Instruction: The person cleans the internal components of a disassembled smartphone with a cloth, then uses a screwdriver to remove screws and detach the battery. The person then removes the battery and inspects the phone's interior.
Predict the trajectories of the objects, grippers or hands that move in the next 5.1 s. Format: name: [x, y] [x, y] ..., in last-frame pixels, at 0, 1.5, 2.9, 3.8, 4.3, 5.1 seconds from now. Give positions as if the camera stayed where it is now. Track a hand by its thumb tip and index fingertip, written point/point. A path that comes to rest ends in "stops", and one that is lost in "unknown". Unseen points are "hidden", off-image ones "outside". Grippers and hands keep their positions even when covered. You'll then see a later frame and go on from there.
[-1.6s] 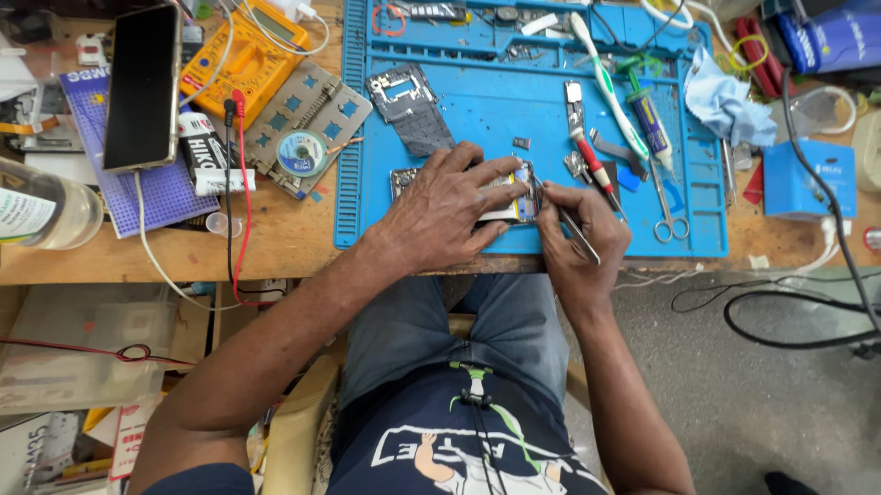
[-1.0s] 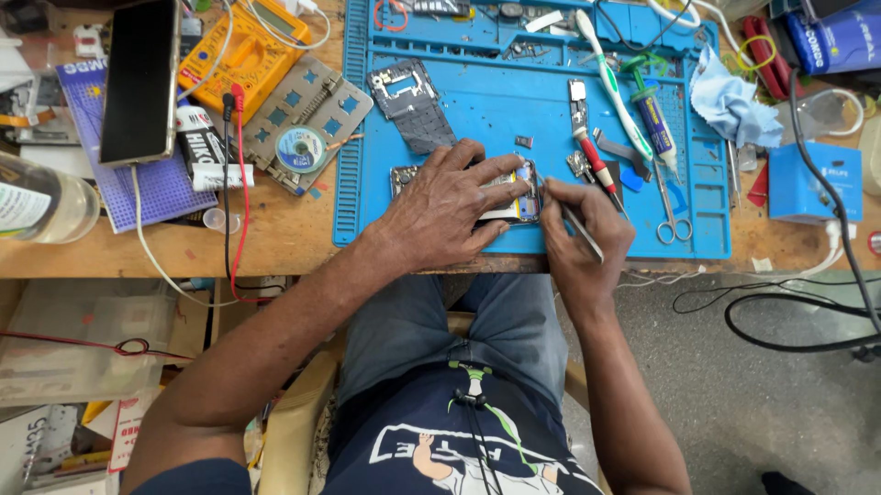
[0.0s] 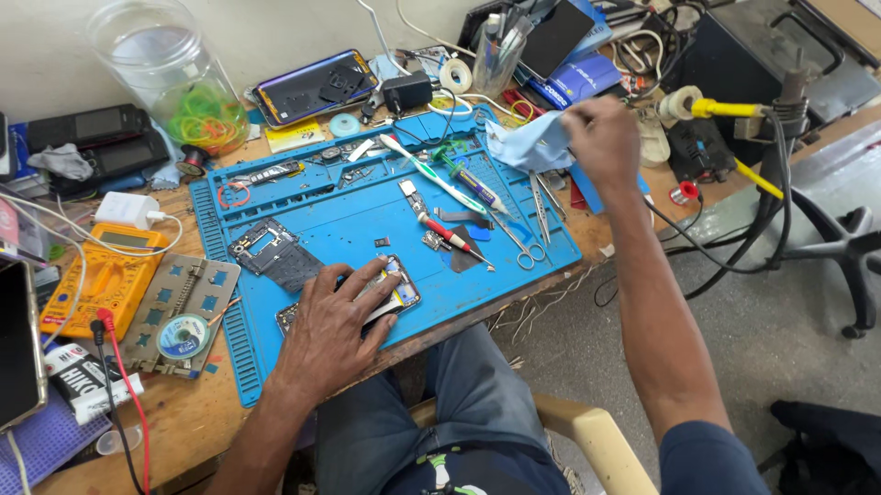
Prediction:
opened smartphone with exposed battery: [355, 302] [368, 273] [369, 286] [362, 326] stops
small pale blue-grey cleaning cloth: hidden hidden outside [304, 255] outside outside
left hand: [393, 320]/[396, 276] [411, 291]/[415, 256] [411, 303]/[414, 262] [266, 267]/[273, 264] outside outside
right hand: [564, 113]/[568, 110] [216, 216]/[209, 208] outside [291, 278]/[285, 274] outside outside

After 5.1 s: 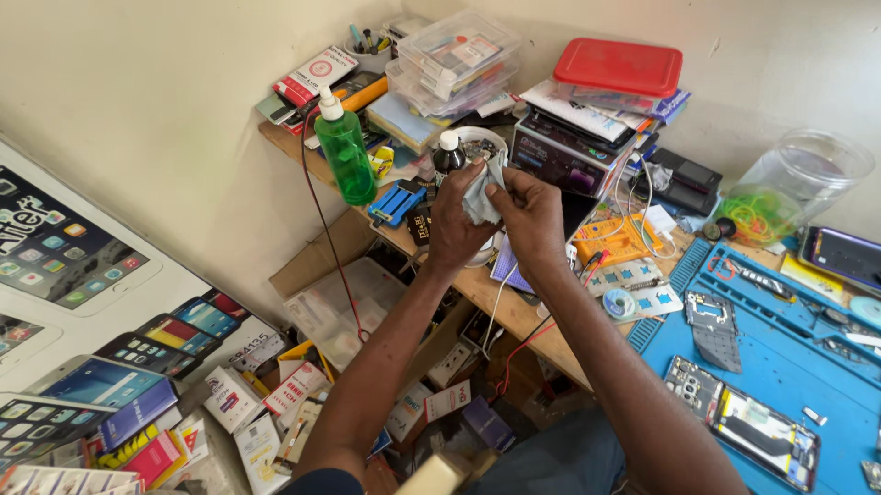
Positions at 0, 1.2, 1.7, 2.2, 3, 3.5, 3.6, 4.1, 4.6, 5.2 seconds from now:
small pale blue-grey cleaning cloth: [483, 193] [804, 475] [809, 477] [815, 469] [810, 444] outside outside [821, 471] outside outside
left hand: [510, 211]/[480, 160] [766, 486]/[794, 451] [767, 482]/[798, 450] [774, 483]/[801, 446] [771, 488]/[794, 455] [775, 487]/[804, 454] stops
right hand: [487, 186]/[483, 172] outside/[814, 489] [783, 494]/[801, 477] [795, 480]/[808, 464] [809, 469]/[821, 450] outside [815, 494]/outside [823, 467]/[832, 474] [813, 475]/[824, 489] [809, 484]/outside

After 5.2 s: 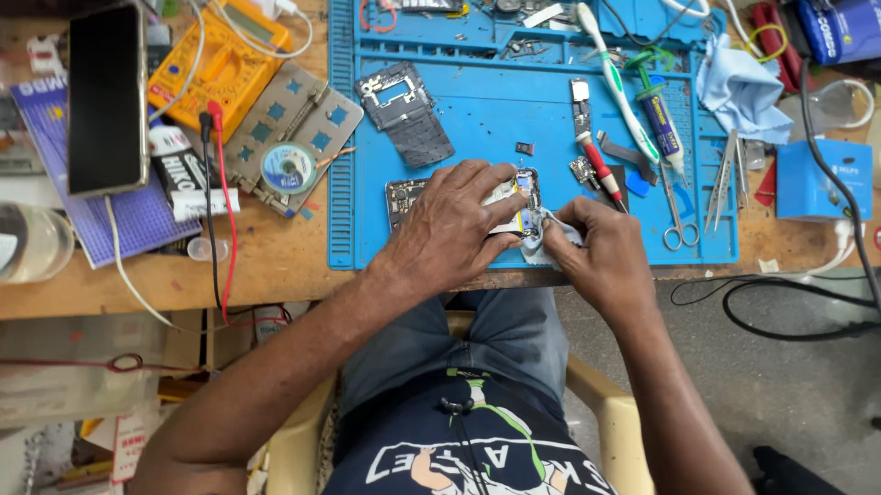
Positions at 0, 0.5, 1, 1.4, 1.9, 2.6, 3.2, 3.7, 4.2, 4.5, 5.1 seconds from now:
small pale blue-grey cleaning cloth: [551, 237] [550, 204] [548, 207] [552, 217] [553, 223] [552, 198] [550, 192] [596, 155] [550, 199] [579, 165] [641, 207]
left hand: [514, 246]/[526, 197] [516, 247]/[524, 198] [516, 247]/[524, 200] [513, 248]/[522, 199] [514, 249]/[524, 199] [516, 247]/[522, 198] [514, 247]/[522, 200] [514, 249]/[525, 202] [516, 250]/[522, 202] [513, 255]/[524, 203] [484, 251]/[508, 171]
right hand: [541, 206]/[556, 205] [543, 204]/[559, 203] [539, 201]/[554, 202] [540, 201]/[553, 197] [542, 200]/[558, 198] [536, 187]/[555, 186] [538, 178]/[550, 176] [590, 131]/[594, 131] [537, 164]/[537, 154] [573, 129]/[573, 116] [668, 221]/[668, 214]

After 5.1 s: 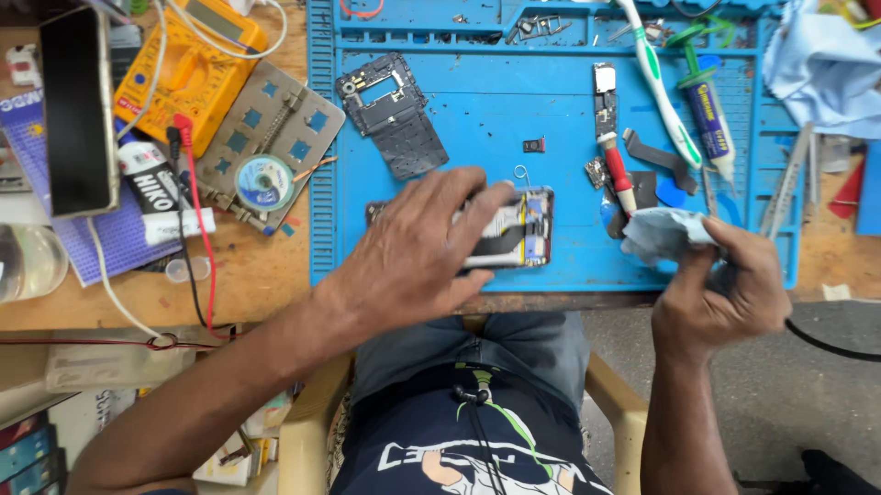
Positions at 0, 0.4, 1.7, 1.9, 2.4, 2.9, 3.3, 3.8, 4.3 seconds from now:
opened smartphone with exposed battery: [464, 231] [462, 242] [464, 257] [462, 258] [462, 257] [464, 259] [464, 257] [461, 251] [520, 376]
small pale blue-grey cleaning cloth: [666, 234] [683, 268] [719, 253] stops
red and white screwdriver: [619, 176] [619, 176] [622, 178] [603, 180] [655, 186] [592, 197] [581, 195] [726, 210] [721, 212]
left hand: [482, 269]/[506, 185] [483, 263]/[513, 207] [489, 290]/[457, 242] [491, 293]/[457, 241] [489, 290]/[458, 236] [488, 291]/[452, 247] [488, 288]/[453, 244] [472, 297]/[491, 213] [493, 360]/[515, 326]
right hand: [709, 234]/[710, 227] [718, 269]/[722, 256] [583, 192]/[638, 161] [559, 195]/[610, 172] [607, 188]/[660, 168] [555, 207]/[597, 193] [553, 207]/[594, 191] [692, 212]/[755, 193] [691, 218]/[754, 199]

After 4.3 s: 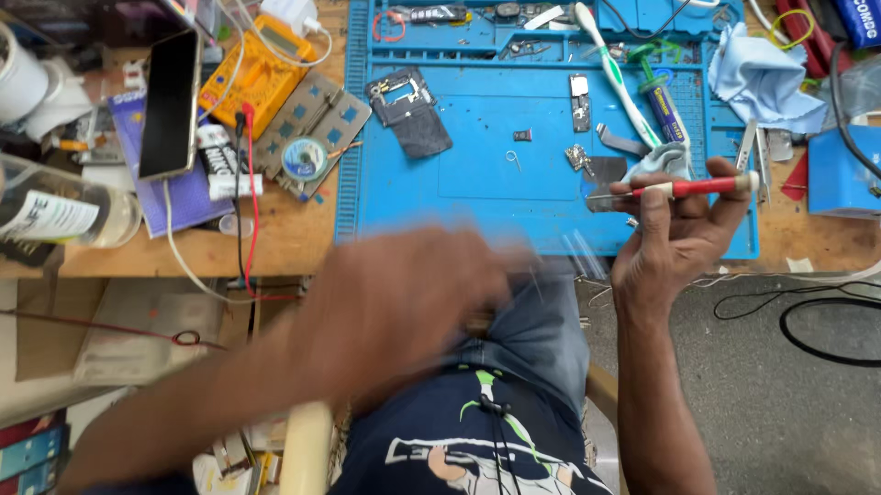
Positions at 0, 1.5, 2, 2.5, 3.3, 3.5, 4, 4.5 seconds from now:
opened smartphone with exposed battery: [502, 272] [455, 227] [481, 242] [478, 246] [474, 262] [472, 263] [473, 259] [475, 253]
red and white screwdriver: [684, 188] hidden [596, 190] stops
left hand: [482, 265]/[496, 225] [444, 205]/[441, 148] [470, 222]/[461, 156] [471, 222]/[473, 179] [475, 227]/[479, 185] [472, 230]/[484, 192] [472, 225]/[484, 187] [468, 226]/[479, 181]
right hand: [656, 190]/[708, 174] [562, 157]/[566, 146] [580, 163]/[594, 142] [501, 160]/[491, 149] [494, 179]/[488, 169] [498, 178]/[494, 169] [482, 178]/[491, 166] [524, 135]/[540, 148]

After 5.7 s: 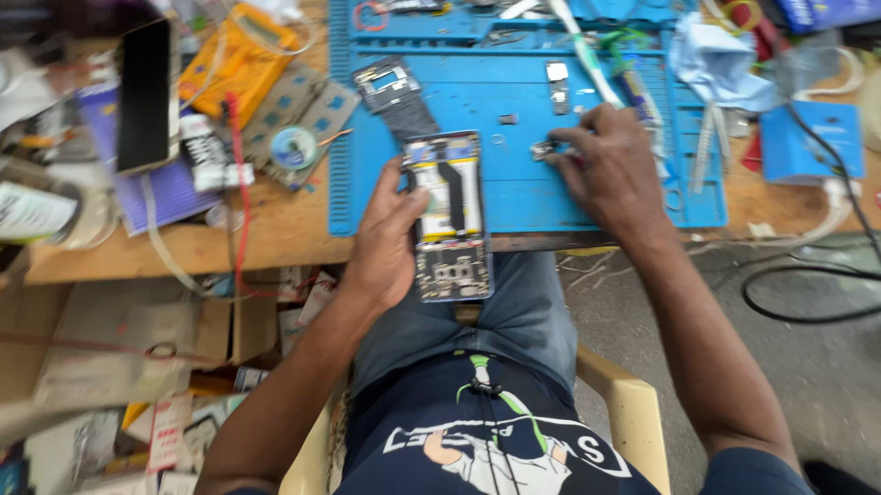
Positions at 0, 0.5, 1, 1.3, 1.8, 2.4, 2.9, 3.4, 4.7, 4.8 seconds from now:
opened smartphone with exposed battery: [449, 216] [462, 219] [462, 230] [463, 224] [464, 231] [463, 235] [466, 234] [462, 237] [468, 229] [468, 229]
small square circuit board: [542, 150] [506, 140] [434, 170] [438, 201] [446, 255] [439, 188] [461, 162] [439, 184] [462, 185] [462, 185]
left hand: [423, 192]/[427, 154] [438, 175]/[452, 157] [451, 184]/[465, 174] [441, 178]/[455, 171] [447, 180]/[459, 167] [454, 188]/[471, 177] [455, 189]/[471, 177] [455, 188]/[470, 180] [457, 175]/[470, 178] [456, 177]/[468, 182]
right hand: [553, 163]/[557, 139] [543, 149]/[549, 126] [480, 163]/[485, 151] [492, 214]/[489, 194] [490, 242]/[481, 219] [491, 176]/[490, 165] [507, 151]/[507, 130] [480, 165]/[484, 150] [488, 168]/[491, 149] [486, 165]/[491, 150]

